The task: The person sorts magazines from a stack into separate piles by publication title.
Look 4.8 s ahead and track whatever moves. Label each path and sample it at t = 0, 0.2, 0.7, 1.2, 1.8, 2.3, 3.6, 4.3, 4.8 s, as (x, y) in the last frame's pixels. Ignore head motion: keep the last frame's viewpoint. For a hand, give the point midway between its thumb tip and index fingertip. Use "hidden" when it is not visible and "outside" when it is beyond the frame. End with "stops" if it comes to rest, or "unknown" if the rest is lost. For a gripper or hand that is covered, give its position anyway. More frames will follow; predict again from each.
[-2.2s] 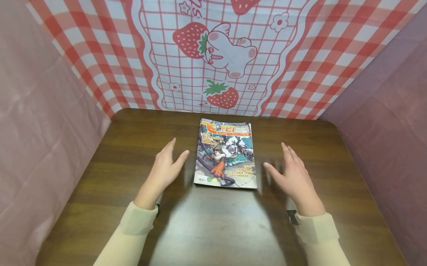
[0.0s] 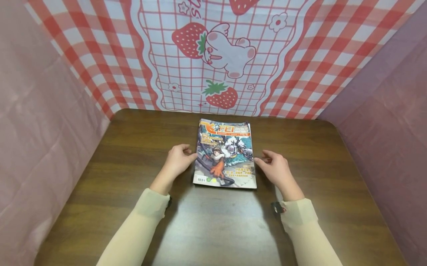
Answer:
comic magazine with orange title: (225, 152) (225, 152) (225, 152) (225, 151) (226, 152) (227, 152) (230, 148) (225, 145) (215, 144)
left hand: (198, 150) (199, 150) (201, 152) (203, 156) (205, 157) (206, 157) (208, 154) (202, 153) (192, 152)
right hand: (263, 154) (262, 154) (257, 156) (253, 162) (253, 161) (255, 161) (260, 158) (255, 157) (246, 155)

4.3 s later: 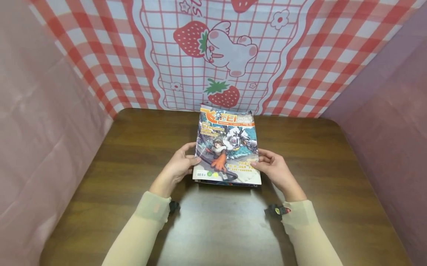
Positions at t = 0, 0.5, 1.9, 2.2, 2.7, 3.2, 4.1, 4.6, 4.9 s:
comic magazine with orange title: (227, 144) (216, 143) (177, 138) (170, 137) (160, 135) (152, 136) (147, 137) stops
left hand: (204, 152) (194, 151) (155, 147) (148, 146) (139, 144) (132, 144) (127, 143) stops
right hand: (257, 156) (248, 153) (208, 146) (201, 145) (190, 142) (181, 142) (176, 143) (175, 145) (174, 147)

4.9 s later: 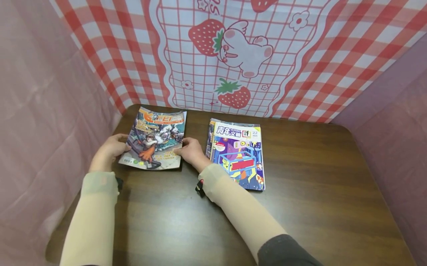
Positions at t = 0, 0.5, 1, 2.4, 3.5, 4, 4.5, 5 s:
left hand: (134, 143) (134, 145) (134, 147) (150, 137) (173, 138) (180, 139) (193, 140) (199, 145)
right hand: (182, 146) (182, 147) (183, 149) (192, 140) (218, 136) (236, 137) (255, 143) (265, 148)

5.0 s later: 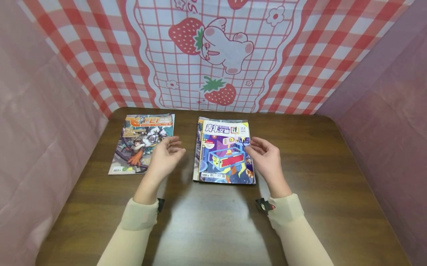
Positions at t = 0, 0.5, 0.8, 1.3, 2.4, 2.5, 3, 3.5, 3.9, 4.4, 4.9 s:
left hand: (186, 144) (191, 146) (193, 147) (196, 147) (204, 145) (204, 145) (205, 145) (206, 145) (208, 145) (209, 146) (212, 147)
right hand: (252, 142) (257, 147) (257, 147) (256, 148) (258, 148) (257, 148) (256, 150) stops

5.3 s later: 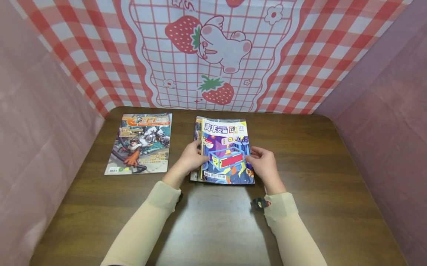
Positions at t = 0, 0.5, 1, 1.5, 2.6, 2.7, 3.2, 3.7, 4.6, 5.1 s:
purple illustrated magazine: (226, 150) (227, 150) (226, 148) (228, 145) (241, 145) (244, 146) (257, 146) (268, 145) (292, 147) (300, 149)
left hand: (210, 149) (209, 152) (209, 149) (210, 147) (221, 146) (223, 146) (235, 144) (246, 143) (271, 143) (279, 145)
right hand: (252, 151) (253, 152) (252, 152) (256, 151) (267, 150) (269, 151) (282, 152) (293, 151) (317, 155) (324, 157)

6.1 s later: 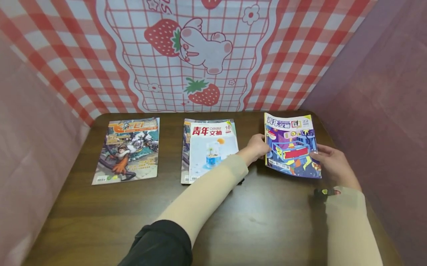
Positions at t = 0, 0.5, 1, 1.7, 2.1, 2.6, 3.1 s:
left hand: (272, 145) (273, 151) (273, 155) (267, 153) (262, 142) (250, 137) (225, 135)
right hand: (315, 148) (313, 147) (312, 148) (319, 146) (314, 139) (298, 136) (284, 136)

